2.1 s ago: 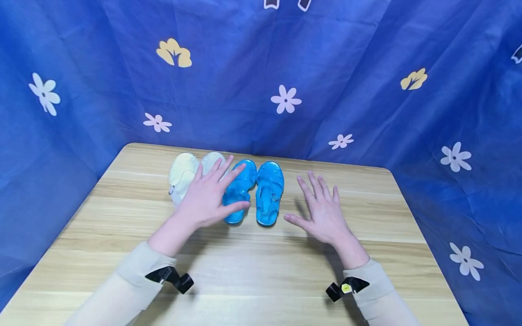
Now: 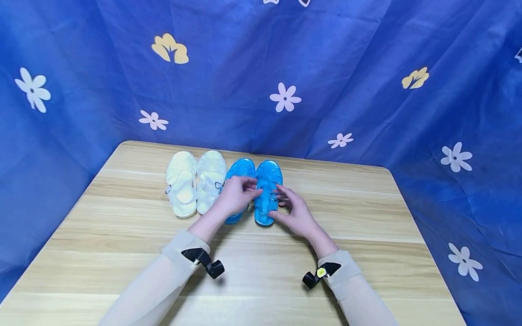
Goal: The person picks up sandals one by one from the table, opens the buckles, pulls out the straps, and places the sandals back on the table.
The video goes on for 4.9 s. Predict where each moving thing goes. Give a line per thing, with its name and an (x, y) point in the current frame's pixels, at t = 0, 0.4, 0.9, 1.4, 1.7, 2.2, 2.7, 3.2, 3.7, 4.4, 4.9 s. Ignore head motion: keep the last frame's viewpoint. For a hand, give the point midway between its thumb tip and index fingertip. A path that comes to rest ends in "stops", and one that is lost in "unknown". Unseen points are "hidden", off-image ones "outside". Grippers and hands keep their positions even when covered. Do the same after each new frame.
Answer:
blue jelly sandal: (268, 193) (267, 193) (270, 202) (270, 213) (269, 219) (267, 225) (265, 229) stops
left hand: (246, 186) (246, 187) (247, 196) (245, 210) (242, 216) (239, 223) (236, 228) (237, 229) (237, 224) (260, 242) (258, 245)
right hand: (259, 198) (258, 203) (263, 213) (264, 226) (262, 233) (261, 240) (260, 246) stops

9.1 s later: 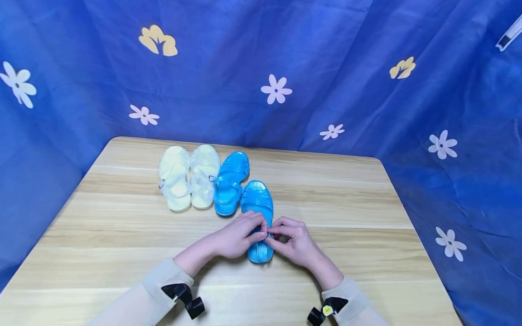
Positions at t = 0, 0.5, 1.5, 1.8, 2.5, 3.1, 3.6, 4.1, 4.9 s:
left hand: (252, 236) (250, 234) (252, 235) (253, 233) (250, 227) (244, 231) (245, 231) (240, 228) (237, 214)

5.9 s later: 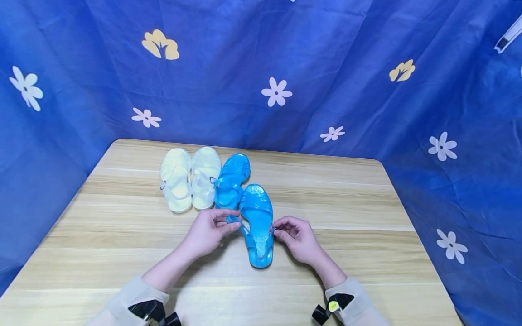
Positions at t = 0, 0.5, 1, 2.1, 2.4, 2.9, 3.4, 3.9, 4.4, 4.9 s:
blue jelly sandal: (258, 225) (266, 222) (278, 218) (308, 204) (316, 199) (331, 191) (339, 189) stops
left hand: (226, 221) (234, 216) (248, 212) (279, 198) (289, 192) (303, 185) (313, 182) (303, 180) (285, 172) (263, 168)
right hand: (260, 231) (267, 228) (280, 223) (312, 207) (321, 201) (336, 193) (346, 191) (340, 182) (319, 179) (303, 182)

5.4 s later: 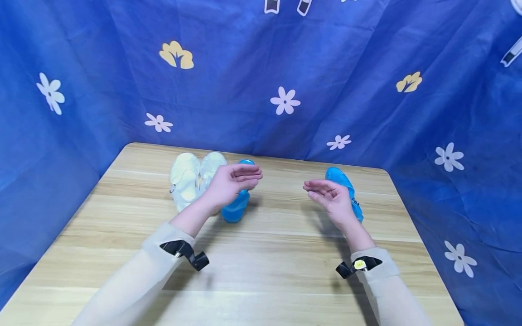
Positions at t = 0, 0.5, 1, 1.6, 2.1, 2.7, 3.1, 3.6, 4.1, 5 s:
blue jelly sandal: (239, 191) (239, 191) (239, 191) (238, 191) (240, 194) (253, 204) (260, 211) (263, 219) (263, 223) (264, 223)
left hand: (245, 175) (220, 169) (216, 175) (214, 184) (217, 183) (229, 196) (234, 205) (237, 216) (236, 222) (243, 231)
right hand: (296, 189) (278, 190) (260, 194) (235, 200) (234, 203) (249, 216) (256, 225) (261, 233) (265, 235) (239, 229)

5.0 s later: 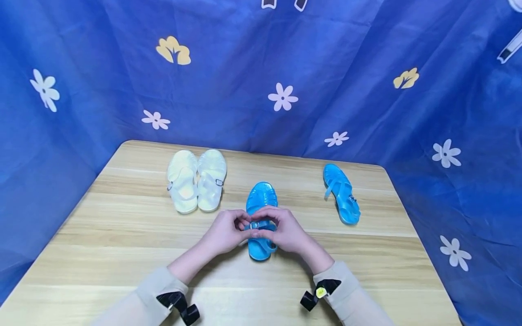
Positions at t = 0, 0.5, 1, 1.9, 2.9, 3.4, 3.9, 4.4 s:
right hand: (237, 226) (239, 229) (240, 228) (241, 229) (240, 228) (243, 228) (243, 229) (248, 227)

